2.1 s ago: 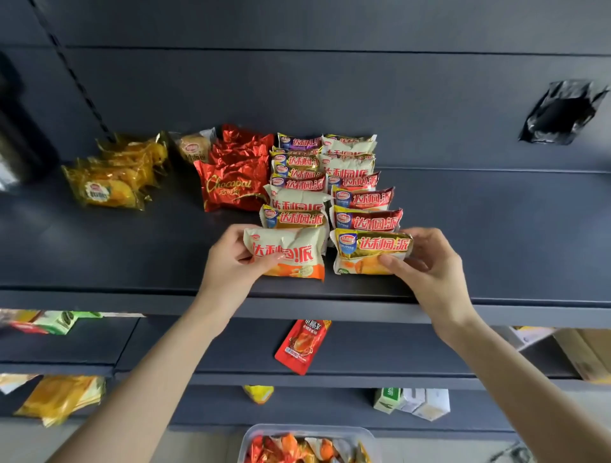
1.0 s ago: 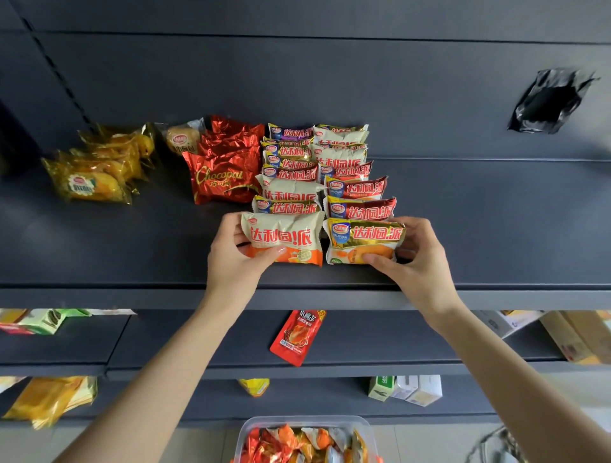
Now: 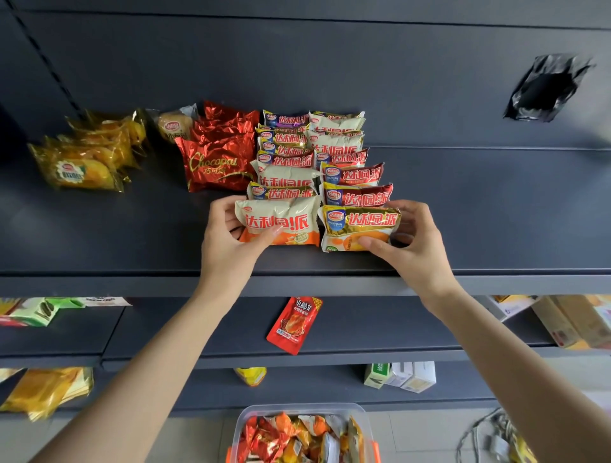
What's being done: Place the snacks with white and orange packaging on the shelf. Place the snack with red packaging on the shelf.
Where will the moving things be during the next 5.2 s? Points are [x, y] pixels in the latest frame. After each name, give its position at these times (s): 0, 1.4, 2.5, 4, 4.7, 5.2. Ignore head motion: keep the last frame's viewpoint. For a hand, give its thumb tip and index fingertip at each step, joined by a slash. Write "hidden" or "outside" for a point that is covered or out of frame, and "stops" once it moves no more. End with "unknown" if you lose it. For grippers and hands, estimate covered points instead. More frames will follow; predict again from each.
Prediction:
left hand: [276, 230]/[249, 200] outside/[255, 459] outside outside outside outside
right hand: [360, 239]/[387, 205] outside/[363, 439] outside outside outside outside

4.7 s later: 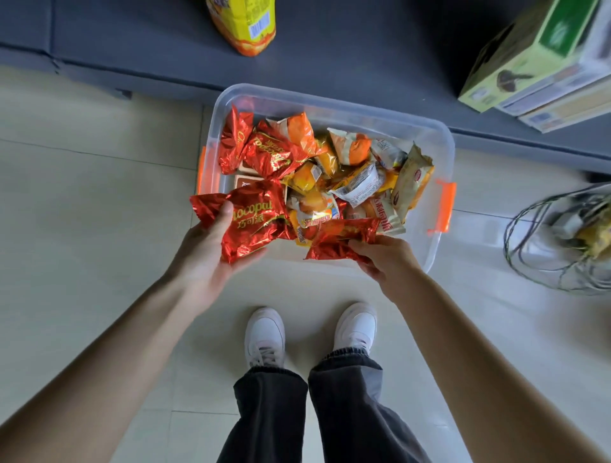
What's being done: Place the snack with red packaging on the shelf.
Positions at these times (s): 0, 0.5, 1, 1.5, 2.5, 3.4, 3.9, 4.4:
red Chocopai packet: [246, 218] [187, 241] hidden hidden hidden hidden hidden hidden
red Chocopai packet: [341, 239] [394, 241] hidden hidden hidden hidden hidden hidden
left hand: [232, 200]/[242, 204] [211, 211]/[268, 191] unknown
right hand: [348, 244]/[355, 240] [494, 322]/[457, 259] unknown

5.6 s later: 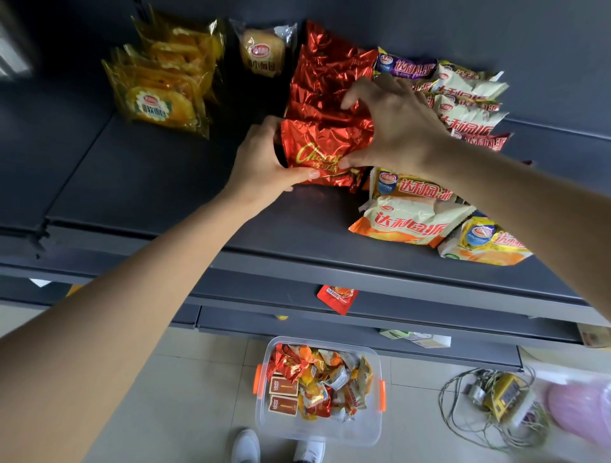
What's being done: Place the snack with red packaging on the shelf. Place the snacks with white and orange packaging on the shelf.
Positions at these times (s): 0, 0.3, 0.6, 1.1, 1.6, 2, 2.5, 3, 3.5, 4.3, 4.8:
red Chocopai packet: [325, 153] [325, 153] [327, 154] [319, 169] stops
gold and orange pie packet: [313, 394] [313, 394] [313, 394] [313, 394] [313, 394] [313, 394] [313, 394] [314, 396] [324, 409] [292, 396] [290, 399]
gold and orange pie packet: [337, 377] [337, 377] [337, 377] [337, 377] [337, 377] [337, 377] [337, 377] [337, 377] [337, 377] [335, 381] [332, 393]
left hand: [317, 171]/[290, 131] [311, 177]/[285, 136] [302, 182]/[269, 142] [270, 266]/[225, 200] [312, 404]/[269, 341] [294, 437]/[269, 391] [280, 388]/[256, 368] [283, 375]/[260, 357] [293, 396]/[290, 386] [292, 399]/[290, 391] [295, 398]/[292, 386]
right hand: [340, 164]/[344, 99] [345, 167]/[346, 94] [348, 169]/[354, 96] [306, 292]/[322, 183] [359, 440]/[369, 345] [348, 432]/[361, 377] [320, 412]/[329, 382] [313, 403]/[313, 381] [320, 417]/[327, 398] [337, 387]/[343, 366] [330, 393]/[335, 388]

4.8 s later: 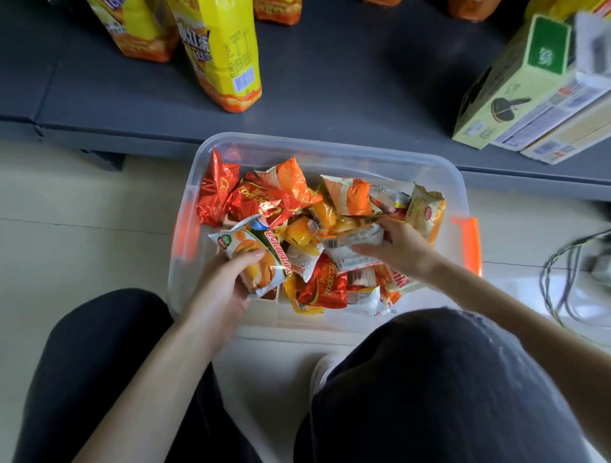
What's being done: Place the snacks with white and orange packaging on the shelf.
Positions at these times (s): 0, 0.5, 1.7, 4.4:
gold and orange pie packet: [256, 256] [122, 91] hidden hidden
gold and orange pie packet: [355, 248] [310, 84] hidden hidden
left hand: [265, 251]/[262, 236] [243, 155]/[192, 127] unknown
right hand: [351, 247]/[360, 239] outside/[272, 15] unknown

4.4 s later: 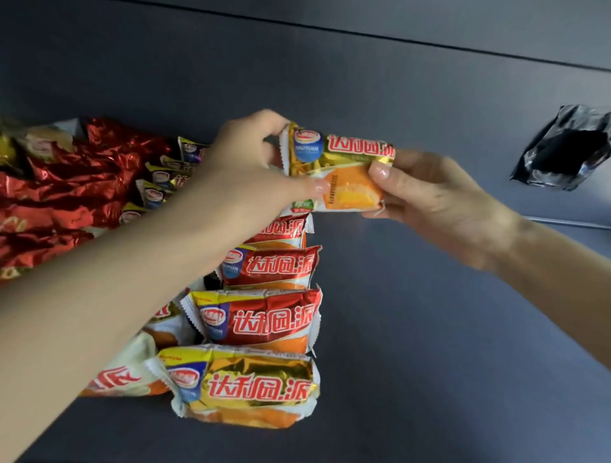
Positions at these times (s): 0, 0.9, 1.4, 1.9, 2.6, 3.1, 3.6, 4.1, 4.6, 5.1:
gold and orange pie packet: [339, 170] [355, 195] [357, 199] [353, 224] [353, 201] [349, 197] [349, 196] [358, 208] [358, 208] hidden
left hand: [333, 186]/[313, 142] [326, 216]/[314, 157] unknown
right hand: [376, 168]/[343, 172] [357, 206]/[387, 185] [361, 209]/[390, 186] [348, 246]/[366, 207] [365, 194]/[378, 196] [352, 198]/[383, 188] [358, 195]/[381, 191] [390, 236]/[406, 216] outside outside

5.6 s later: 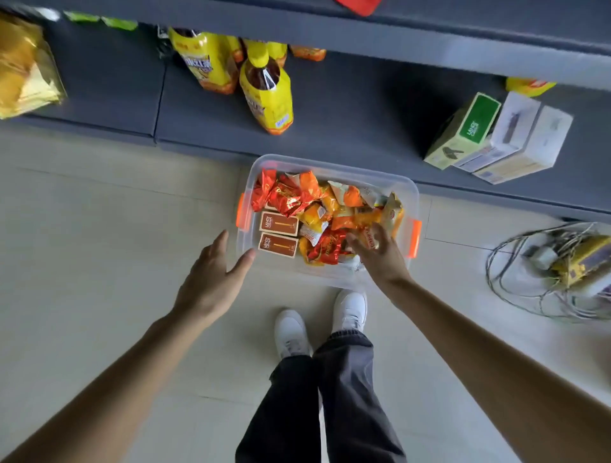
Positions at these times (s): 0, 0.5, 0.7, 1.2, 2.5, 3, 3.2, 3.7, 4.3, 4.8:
white and orange pie packet: [347, 195] [345, 194] [343, 194] [308, 219] [270, 194] [228, 197] [116, 204] hidden hidden hidden
white and orange pie packet: [306, 185] [306, 185] [306, 185] [306, 185] [301, 182] [266, 184] [217, 151] hidden hidden hidden
left hand: [251, 247]/[224, 224] [280, 234]/[263, 223] [288, 227]/[274, 223] [304, 208]/[317, 220] [273, 183]/[271, 178] [213, 174]/[230, 168] [70, 161]/[129, 153] unknown
right hand: [344, 231]/[364, 224] [341, 196]/[351, 189] [337, 190]/[348, 189] [317, 229]/[321, 216] [300, 180]/[304, 179] [259, 167]/[268, 150] [160, 114]/[212, 120] unknown

